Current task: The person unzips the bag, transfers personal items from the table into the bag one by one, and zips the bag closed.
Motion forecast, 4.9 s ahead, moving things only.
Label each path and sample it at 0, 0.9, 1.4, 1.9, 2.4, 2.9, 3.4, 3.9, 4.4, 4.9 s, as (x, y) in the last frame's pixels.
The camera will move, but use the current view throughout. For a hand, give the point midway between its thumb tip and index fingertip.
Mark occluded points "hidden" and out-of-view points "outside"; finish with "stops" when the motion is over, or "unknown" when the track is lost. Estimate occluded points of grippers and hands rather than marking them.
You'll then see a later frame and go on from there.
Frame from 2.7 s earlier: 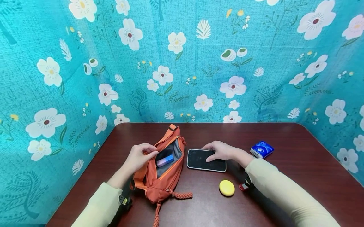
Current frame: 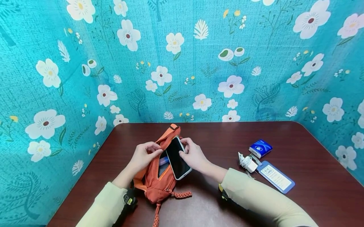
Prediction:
smartphone in a pale case: (178, 158) (168, 155) (168, 157) (165, 161) (165, 163) (165, 161) stops
right hand: (183, 147) (176, 143) (173, 145) (169, 149) (169, 153) (170, 152) (178, 150) (201, 149) (222, 174) (226, 187)

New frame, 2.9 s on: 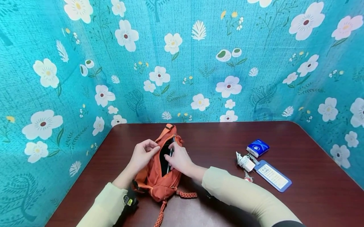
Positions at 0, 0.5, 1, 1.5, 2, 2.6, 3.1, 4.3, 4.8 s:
round yellow case: hidden hidden (224, 185) (224, 185) (223, 185) (224, 184) (219, 169) (178, 147) (166, 154)
right hand: (169, 152) (176, 150) (199, 149) (220, 174) (225, 186) (226, 187) (220, 171) (180, 149) (168, 155)

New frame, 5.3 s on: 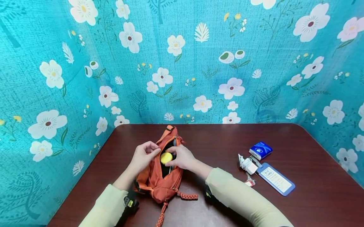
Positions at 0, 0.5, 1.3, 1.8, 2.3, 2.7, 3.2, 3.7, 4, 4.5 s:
key with red tag: (250, 182) (250, 182) (250, 182) (250, 182) (250, 182) (244, 182) (246, 184) (245, 186) (242, 183) (238, 181)
right hand: (168, 159) (170, 155) (196, 147) (223, 148) (241, 165) (247, 183) (252, 187) (251, 188) (249, 185) (246, 183)

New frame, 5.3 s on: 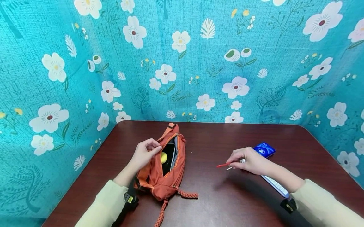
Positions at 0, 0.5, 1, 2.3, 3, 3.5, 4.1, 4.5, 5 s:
key with red tag: (225, 165) (212, 150) (198, 142) (169, 154) (168, 160) (167, 167) stops
right hand: (231, 167) (219, 152) (205, 143) (176, 152) (174, 154) (179, 142) (183, 135) stops

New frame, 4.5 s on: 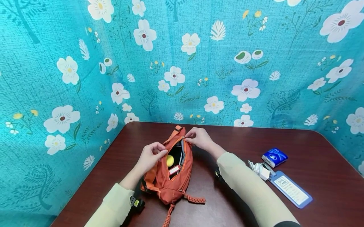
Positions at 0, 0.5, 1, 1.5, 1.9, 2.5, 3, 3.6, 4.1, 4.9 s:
left hand: (169, 151) (171, 145) (177, 128) (181, 126) stops
right hand: (188, 139) (190, 138) (190, 137) (189, 137) (188, 137) (188, 137) (187, 146) (185, 167) (180, 186) (177, 189)

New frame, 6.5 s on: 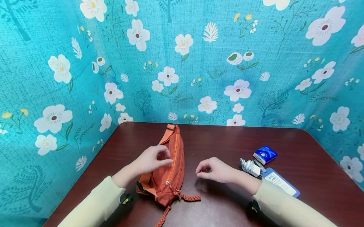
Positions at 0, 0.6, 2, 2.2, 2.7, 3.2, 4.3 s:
left hand: (174, 161) (172, 181) (174, 165) (174, 166) (175, 167) (176, 170) (171, 156)
right hand: (200, 177) (202, 181) (184, 180) (185, 180) (185, 180) (184, 177) (186, 146)

